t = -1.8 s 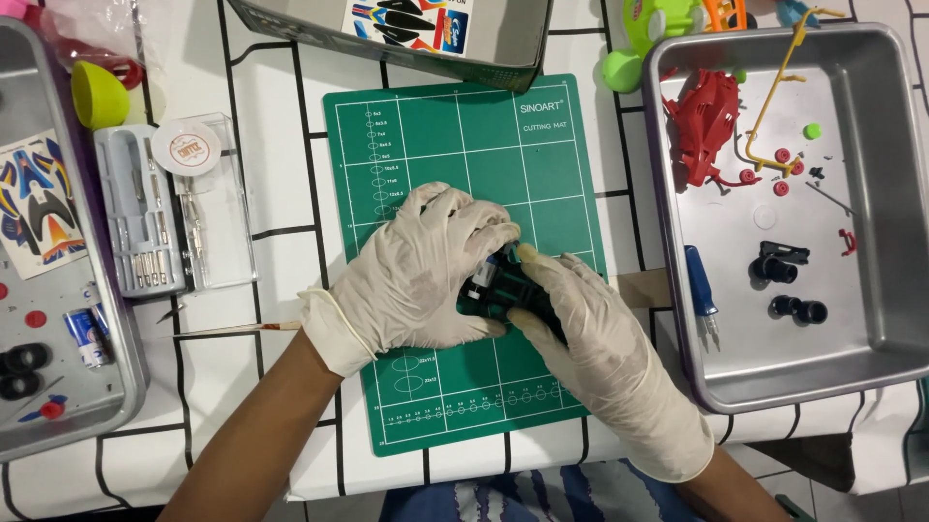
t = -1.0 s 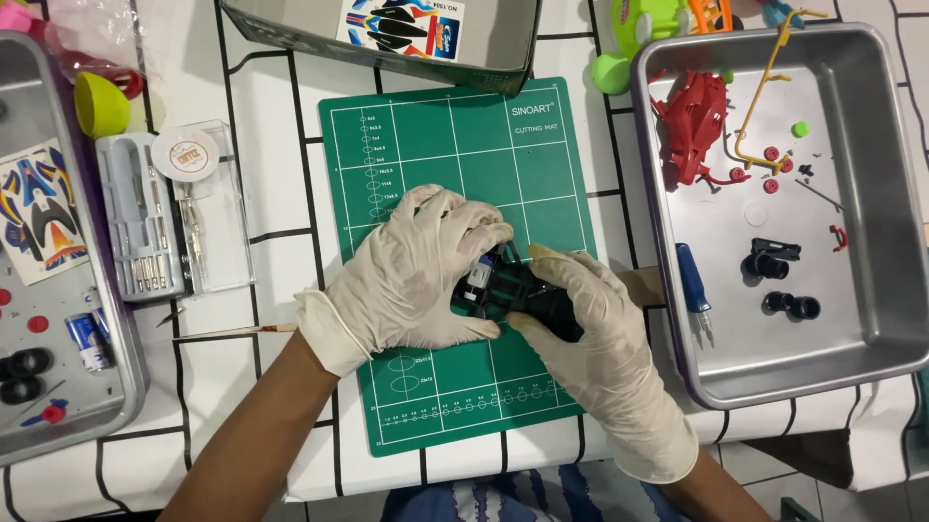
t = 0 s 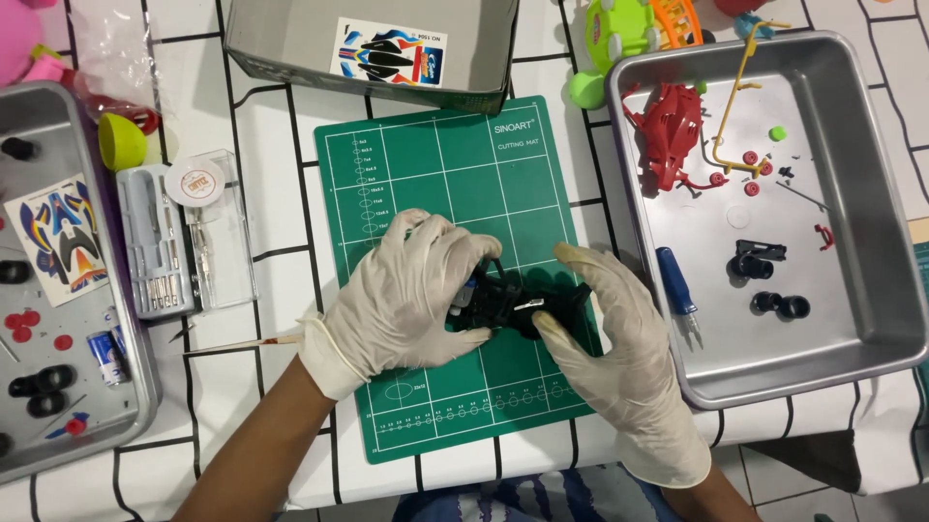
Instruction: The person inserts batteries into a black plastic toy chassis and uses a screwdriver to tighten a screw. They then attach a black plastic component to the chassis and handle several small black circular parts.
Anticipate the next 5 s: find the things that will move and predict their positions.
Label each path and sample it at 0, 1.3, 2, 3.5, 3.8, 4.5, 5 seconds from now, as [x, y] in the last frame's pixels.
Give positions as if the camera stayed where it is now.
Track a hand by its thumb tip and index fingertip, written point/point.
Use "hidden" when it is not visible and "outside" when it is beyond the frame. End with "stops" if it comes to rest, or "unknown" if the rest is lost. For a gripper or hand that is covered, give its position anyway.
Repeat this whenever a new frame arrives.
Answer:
black plastic toy car chassis: [515, 303] [517, 309] [491, 272] [493, 322] stops
left hand: [496, 329]/[493, 251] [510, 334]/[507, 255] [503, 333]/[470, 218] [516, 365]/[489, 359] [507, 353]/[521, 308] [510, 349]/[515, 307] [512, 350]/[515, 314]
right hand: [538, 313]/[561, 259] [518, 312]/[528, 284] [549, 359]/[553, 346] [521, 370]/[519, 363] [517, 368]/[515, 357] [530, 364]/[529, 365] [528, 366]/[529, 370]

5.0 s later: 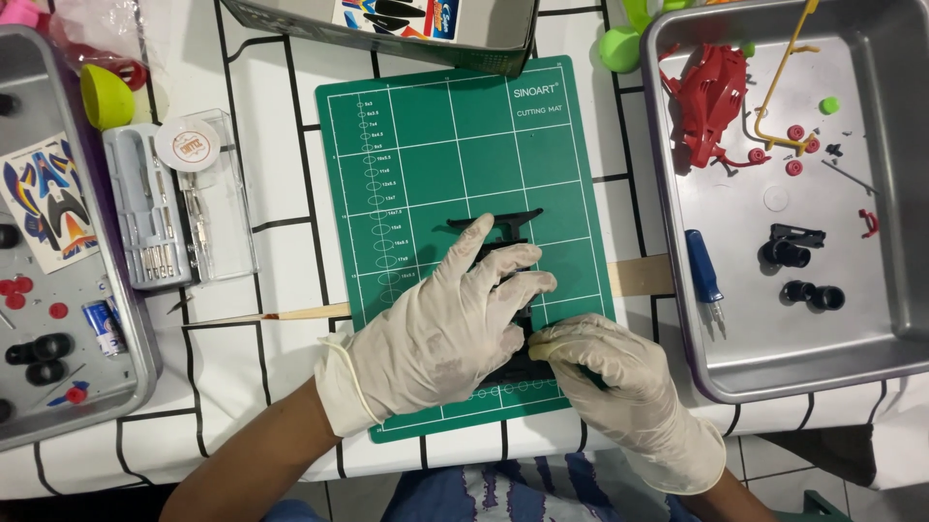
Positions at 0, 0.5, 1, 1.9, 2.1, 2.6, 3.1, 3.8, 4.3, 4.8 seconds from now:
black plastic toy car chassis: [509, 299] [515, 300] [510, 300] [518, 298] [522, 301] [505, 306] [508, 322] [540, 338] [582, 345] [575, 332]
left hand: [526, 333]/[532, 295] [508, 334]/[519, 319] [494, 296]/[516, 265] [517, 344]/[533, 315] [527, 337]/[555, 304] [520, 360]/[517, 273] [485, 386]/[537, 244] [578, 464]/[513, 352] [534, 330]/[533, 291] [548, 292]/[562, 279]
right hand: [543, 350]/[544, 356] [541, 353]/[542, 360] [545, 354]/[545, 363] [552, 350]/[543, 360] [563, 355]/[550, 364] [727, 443]/[755, 441] [910, 219]/[899, 172] [838, 160]/[847, 113] [833, 150]/[838, 110] [696, 261]/[689, 205]

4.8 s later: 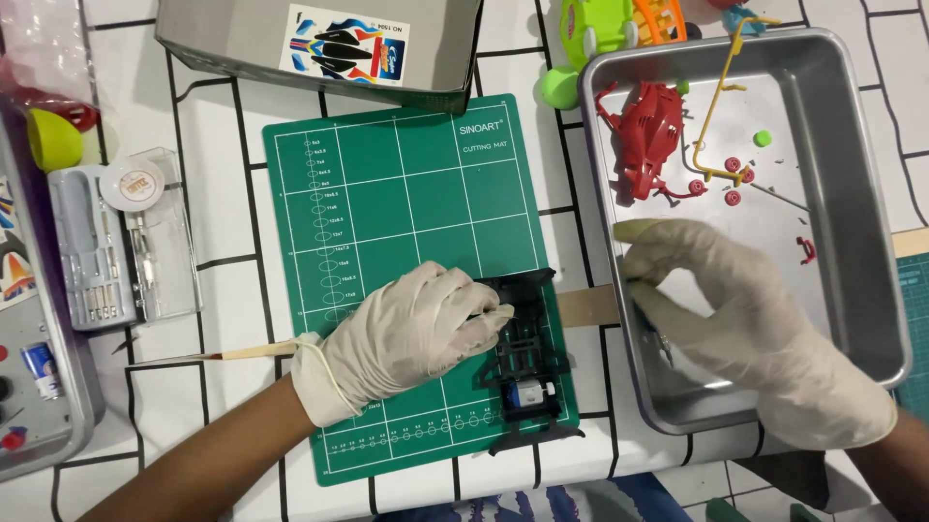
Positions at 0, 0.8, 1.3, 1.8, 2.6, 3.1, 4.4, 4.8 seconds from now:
black plastic toy car chassis: [525, 360] [526, 366] [526, 366] [526, 366] [526, 366] [526, 366] [509, 369] [486, 377]
left hand: [498, 320]/[510, 307] [530, 336]/[522, 324] [529, 332]/[518, 329] [522, 325]/[509, 319] [531, 331]/[530, 320] [508, 330]/[504, 319] [483, 320]/[482, 299] [468, 330]/[467, 303]
right hand: [639, 287]/[627, 234] [546, 335]/[545, 242] [558, 336]/[558, 256] [562, 325]/[596, 284] [550, 325]/[554, 266] [542, 322]/[524, 275] [543, 327]/[535, 290] [536, 333]/[549, 226]

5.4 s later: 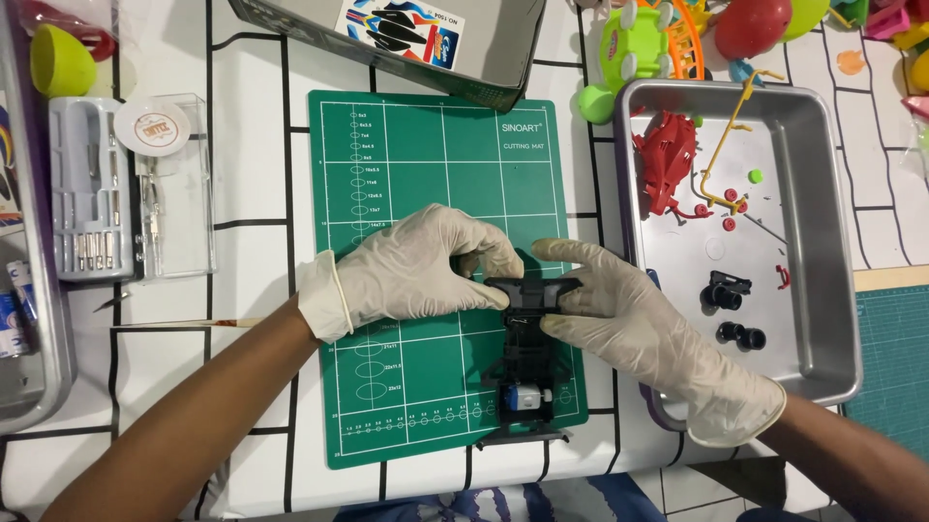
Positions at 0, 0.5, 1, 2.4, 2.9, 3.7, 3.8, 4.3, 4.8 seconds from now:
flat black plastic cover piece: [730, 281] [730, 281] [730, 281] [730, 281] [730, 281] [734, 280] [733, 279] [752, 272] [686, 235]
left hand: [509, 307]/[515, 285] [518, 298]/[523, 284] [516, 296]/[523, 282] [517, 315]/[529, 276] [513, 317]/[523, 285] [514, 316]/[526, 268] [517, 315]/[526, 268] [512, 313]/[524, 270] [529, 312]/[527, 267]
right hand: [547, 324]/[533, 253] [521, 341]/[526, 263] [519, 331]/[514, 254] [521, 330]/[526, 255] [540, 330]/[538, 260] [761, 299]/[751, 272] [758, 298]/[750, 273] [761, 281]/[758, 267] [717, 256]/[703, 223]

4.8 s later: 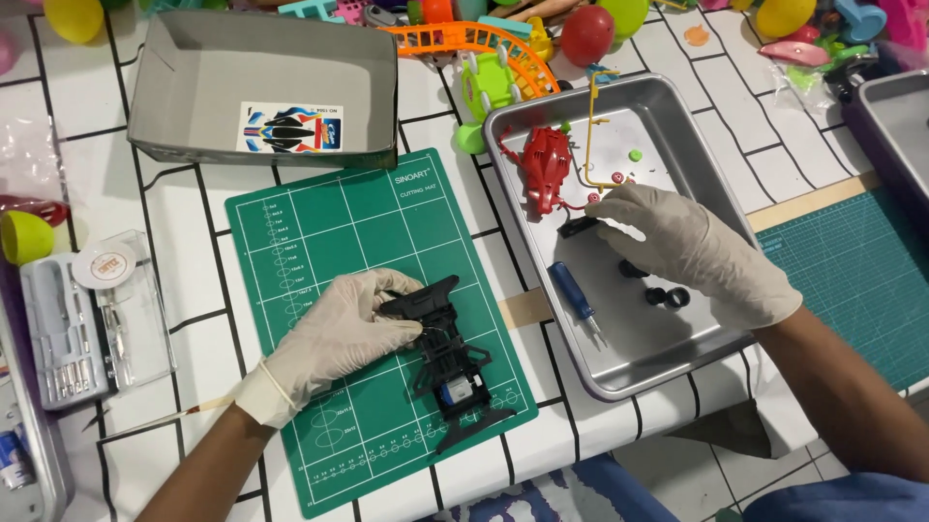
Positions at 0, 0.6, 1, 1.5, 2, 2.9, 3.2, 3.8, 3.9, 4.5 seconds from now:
black plastic toy car chassis: [447, 361] [448, 359] [451, 355] [447, 352] [455, 350] [455, 354] [448, 344] [463, 349] stops
flat black plastic cover piece: [579, 226] [579, 225] [587, 243] [588, 262] [482, 299] [453, 312] [453, 311] [467, 338] stops
left hand: [437, 332]/[434, 293] [423, 337]/[424, 295] [427, 332]/[422, 303] [436, 328]/[426, 299] [424, 336]/[406, 316] [444, 327]/[443, 308] [432, 319]/[400, 336] [446, 340]/[450, 308] [449, 343]/[451, 308] [447, 338]/[456, 320]
right hand: [608, 237]/[587, 212] [596, 235]/[596, 167] [602, 266]/[588, 212] [598, 286]/[586, 224] [493, 314]/[489, 285] [463, 318]/[453, 296] [511, 337]/[519, 285] [493, 354]/[503, 322] [495, 351]/[503, 322] [496, 340]/[503, 323]

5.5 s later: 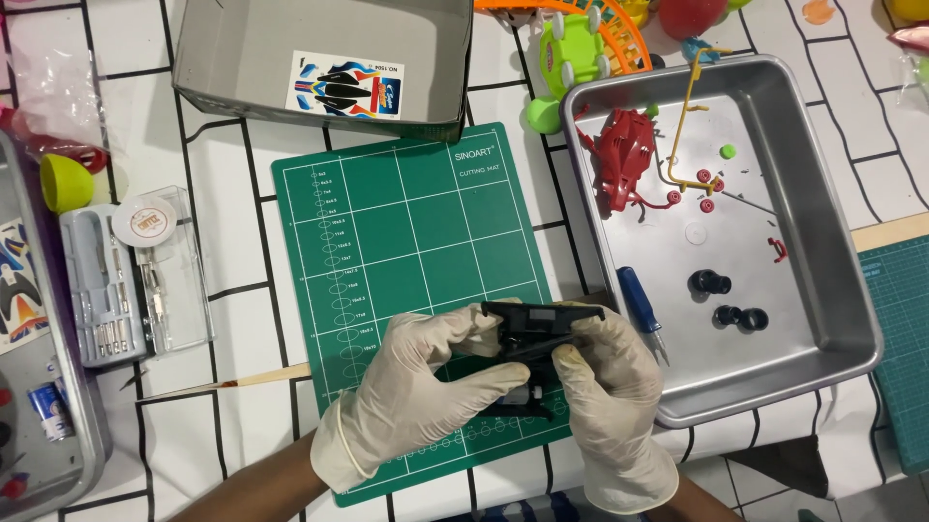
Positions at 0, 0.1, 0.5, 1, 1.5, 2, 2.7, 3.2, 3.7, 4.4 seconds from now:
black plastic toy car chassis: [528, 362] [528, 361] [526, 364] [528, 359] [516, 364] [511, 377] [506, 383] [513, 381] [519, 370] [536, 387]
flat black plastic cover piece: [537, 348] [537, 345] [533, 345] [537, 341] [526, 334] [519, 328] [511, 326] [518, 338] [526, 345] [539, 379]
left hand: [524, 368]/[518, 312] [523, 367]/[512, 311] [517, 357]/[516, 338] [519, 353]/[515, 343] [507, 339]/[505, 332] [501, 326]/[481, 369] [497, 318]/[469, 362] [505, 335]/[471, 380] [510, 346]/[511, 347] [515, 383]/[521, 368]
right hand: [561, 352]/[575, 323] [559, 352]/[576, 322] [557, 353]/[571, 319] [561, 346]/[573, 320] [550, 344]/[554, 322] [543, 333]/[543, 318] [537, 328]/[538, 324] [541, 339]/[545, 329] [547, 347]/[538, 336] [559, 382]/[559, 351]

